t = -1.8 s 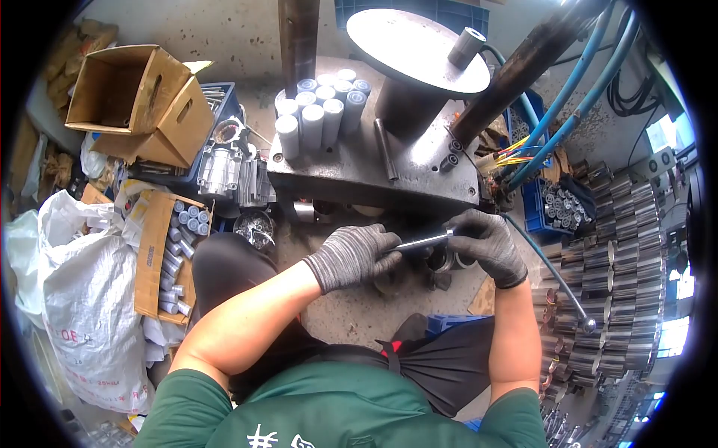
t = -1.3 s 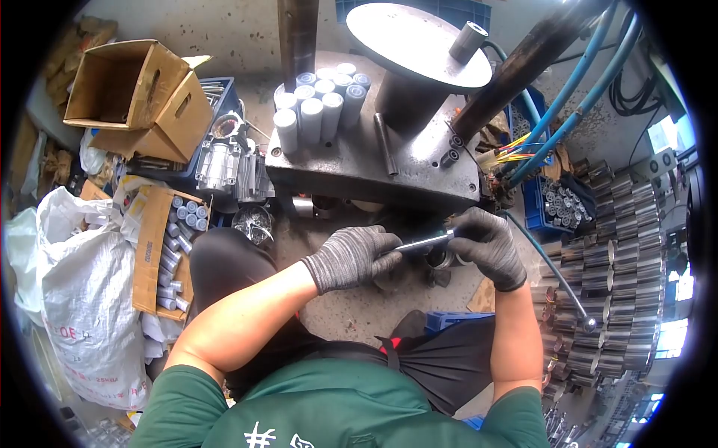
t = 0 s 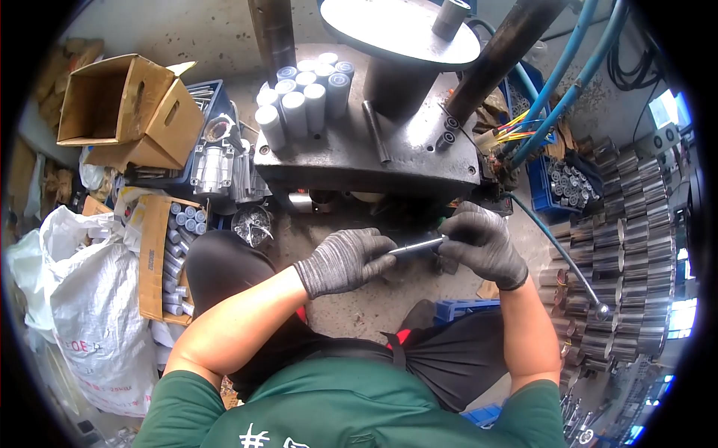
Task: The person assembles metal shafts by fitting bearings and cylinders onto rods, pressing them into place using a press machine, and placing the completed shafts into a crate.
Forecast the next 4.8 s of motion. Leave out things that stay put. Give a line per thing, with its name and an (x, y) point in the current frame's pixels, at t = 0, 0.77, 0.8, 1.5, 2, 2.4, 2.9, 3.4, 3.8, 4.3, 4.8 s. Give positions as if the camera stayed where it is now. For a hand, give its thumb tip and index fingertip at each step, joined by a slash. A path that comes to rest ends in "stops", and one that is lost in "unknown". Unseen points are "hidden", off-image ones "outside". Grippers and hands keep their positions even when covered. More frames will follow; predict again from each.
steel shaft with cylindrical rotor: (396, 251) (422, 233) (422, 233) (416, 236) (415, 237) (416, 229) (401, 229) (398, 219) (402, 223) (403, 219) (363, 189)
small steel bearing: (445, 240) (463, 192) (463, 194) (457, 196) (457, 198) (432, 208) (404, 188) (389, 183) (395, 181) (394, 180) (306, 147)
small steel bearing: (449, 137) (449, 137) (449, 137) (449, 137) (449, 137) (449, 137) (449, 137) (447, 137) (446, 138) (458, 141) (398, 223)
long dark steel sleeve tube: (376, 131) (376, 131) (376, 131) (376, 131) (376, 131) (376, 131) (376, 131) (374, 134) (391, 143) (389, 135) (263, 113)
left hand: (393, 262)/(391, 249) (426, 239)/(419, 245) (427, 239)/(419, 246) (419, 242)/(411, 248) (417, 240)/(407, 248) (418, 237)/(409, 241) (412, 232)/(413, 226) (409, 222)/(403, 221) (412, 224)/(405, 217) (413, 229)/(406, 213) (367, 189)/(347, 159)
right hand: (443, 254)/(445, 234) (484, 181)/(449, 176) (484, 182)/(450, 178) (476, 183)/(446, 180) (472, 190)/(444, 183) (454, 198)/(429, 190) (424, 166)/(418, 160) (387, 164)/(373, 152) (448, 135)/(448, 126) (452, 140)/(460, 143) (408, 231)/(402, 209)

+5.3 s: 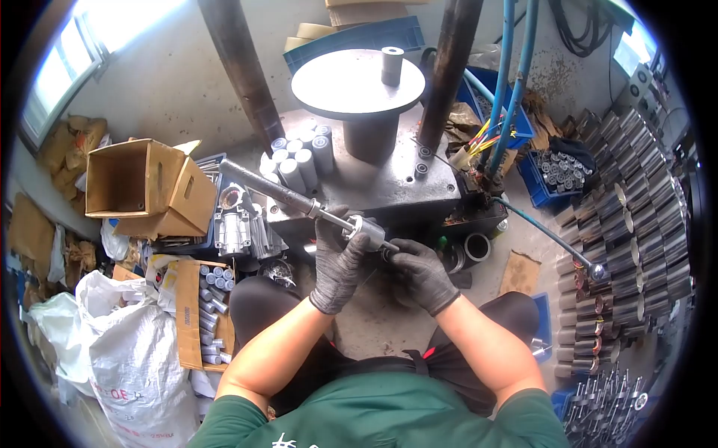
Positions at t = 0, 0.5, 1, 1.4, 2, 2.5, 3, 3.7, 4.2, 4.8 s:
steel shaft with cylindrical rotor: (366, 232) (375, 236) (386, 236) (400, 233) (386, 23) (387, 16) (393, 11) stops
small steel bearing: (314, 208) (342, 221) (344, 217) (361, 214) outside outside outside stops
small steel bearing: (388, 253) (391, 248) (401, 245) (407, 179) (409, 44) (393, 44) hidden hidden hidden hidden
long dark steel sleeve tube: (267, 185) (287, 198) (283, 191) (295, 189) outside outside outside outside stops
blue press lever with ball knob: (547, 232) (547, 232) (547, 232) (547, 232) (547, 232) (547, 232) (547, 232) (530, 248) (529, 248) (534, 238)
left hand: (368, 235)/(346, 207) (391, 249)/(364, 214) (398, 252)/(358, 200) (414, 247)/(372, 194) (400, 12)/outside (407, 12)/outside (407, 7)/(401, 11) stops
right hand: (394, 257)/(388, 241) (400, 255)/(393, 242) (415, 248)/(408, 237) (413, 248)/(406, 239) (427, 249)/(417, 243) (410, 287)/(390, 253) (478, 272)/(473, 263) (529, 323)/(545, 313) (537, 310)/(547, 312) (557, 291)/(554, 278)

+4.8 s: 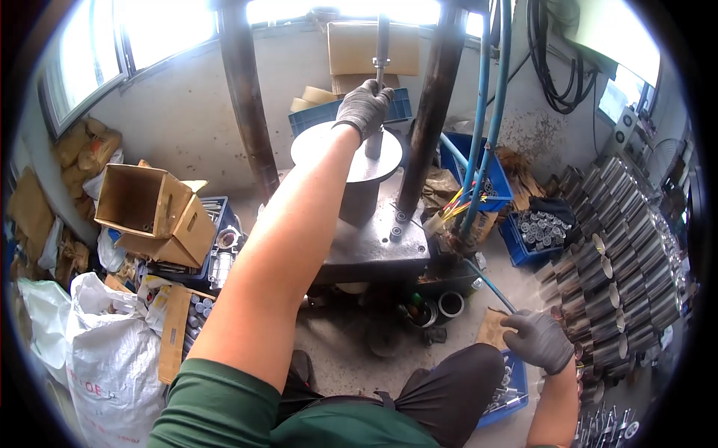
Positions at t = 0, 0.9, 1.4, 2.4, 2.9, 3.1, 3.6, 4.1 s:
blue press lever with ball knob: (495, 291) (509, 248) (493, 296) (492, 290) (492, 289) (493, 293) (494, 283) (513, 244)
right hand: (509, 335)/(507, 324) (545, 191)/(547, 175) (499, 346)/(499, 340) (507, 334)/(504, 326) (511, 330)/(507, 321) (507, 340)/(504, 333) (524, 307)/(522, 297) (561, 182)/(558, 169)

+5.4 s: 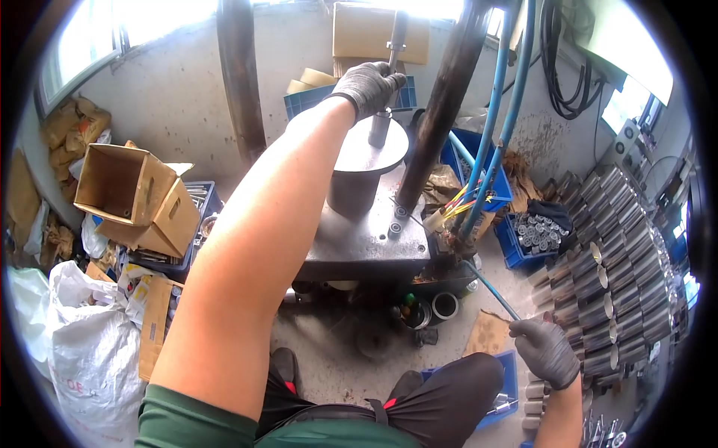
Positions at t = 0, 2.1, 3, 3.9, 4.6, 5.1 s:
steel shaft with cylindrical rotor: (390, 78) hidden (389, 75) (351, 323) (359, 342) (444, 352)
small steel bearing: (396, 47) hidden (388, 41) (340, 276) (353, 303) (473, 313)
small steel bearing: hidden hidden hidden (353, 345) (359, 366) (429, 372)
long dark steel sleeve tube: (399, 26) hidden (380, 14) (338, 240) (318, 230) (318, 230)
blue press lever with ball knob: (495, 295) (503, 287) (519, 227) (512, 285) (513, 295) (513, 295)
left hand: (405, 77)/(394, 78) (406, 76)/(393, 76) (400, 82)/(391, 72) (354, 305)/(362, 304) (357, 327)/(360, 326) (365, 342)/(363, 337)
right hand: (519, 342)/(515, 331) (537, 304)/(529, 292) (554, 155)/(555, 158) (555, 278)/(556, 268) (377, 333)/(352, 333) (454, 339)/(441, 342)

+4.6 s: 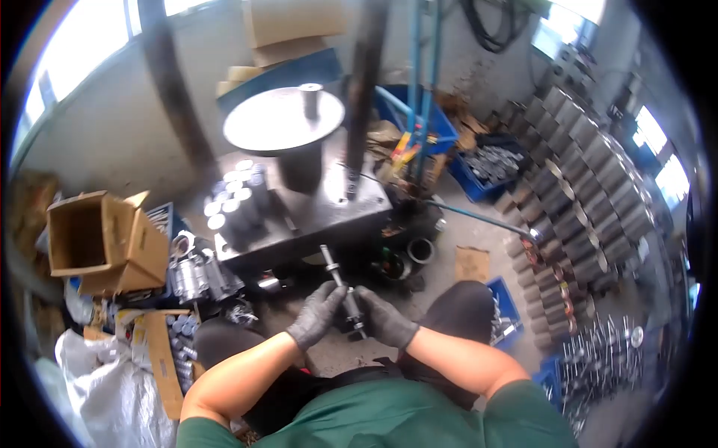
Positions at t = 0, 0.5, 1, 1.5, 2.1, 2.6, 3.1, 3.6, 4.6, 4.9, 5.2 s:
steel shaft with cylindrical rotor: (350, 302) (430, 286) (507, 379) (512, 427) hidden hidden hidden hidden hidden hidden hidden
small steel bearing: (332, 268) (445, 243) (526, 370) hidden hidden hidden hidden hidden hidden hidden hidden
small steel bearing: (358, 325) (423, 309) (499, 382) hidden hidden hidden hidden hidden hidden hidden hidden
left hand: (343, 288)/(345, 287) (355, 299)/(352, 297) (330, 311)/(329, 304) (317, 317)/(315, 310) (331, 323)/(324, 314) (334, 324)/(324, 314) (338, 325)/(328, 316) (359, 317)/(352, 305) (336, 272)/(330, 257) (337, 271)/(333, 262) (338, 276)/(333, 264)
right hand: (363, 288)/(340, 296) (435, 271)/(424, 278) (517, 369)/(511, 373) (510, 425)/(507, 426) (462, 341)/(462, 336) (439, 336)/(438, 336) (449, 342)/(448, 342) (489, 329)/(491, 329) (350, 195)/(353, 189) (352, 195)/(356, 191) (352, 198)/(350, 200)

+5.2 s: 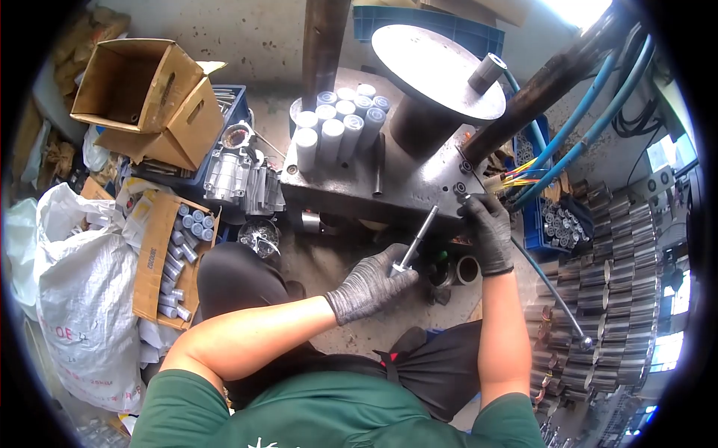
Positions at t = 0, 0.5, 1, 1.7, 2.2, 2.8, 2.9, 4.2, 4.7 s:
long dark steel sleeve tube: (379, 165) (379, 165) (379, 165) (379, 165) (379, 165) (379, 165) (379, 165) (391, 182) (404, 148)
steel shaft with cylindrical rotor: (401, 270) (401, 282) (396, 285) (390, 286) (386, 290) (403, 279) (405, 274) (395, 263) (404, 254)
small steel bearing: (463, 199) (462, 239) (464, 260) (456, 264) (450, 270) (434, 242) (424, 238) (391, 220) (403, 209)
small steel bearing: (460, 188) (460, 188) (460, 188) (460, 188) (460, 188) (460, 188) (460, 188) (462, 187) (464, 208)
left hand: (416, 276)/(412, 256) (417, 293)/(404, 275) (407, 296)/(393, 280) (402, 295)/(389, 281) (398, 299)/(386, 287) (423, 283)/(412, 274) (423, 277)/(416, 270) (405, 269)/(403, 260) (418, 267)/(415, 238)
right hand: (469, 200)/(464, 199) (463, 250)/(460, 233) (464, 273)/(461, 257) (456, 277)/(456, 263) (450, 283)/(447, 264) (440, 246)/(441, 224) (439, 240)/(439, 219) (457, 193)/(460, 186) (457, 212)/(464, 204)

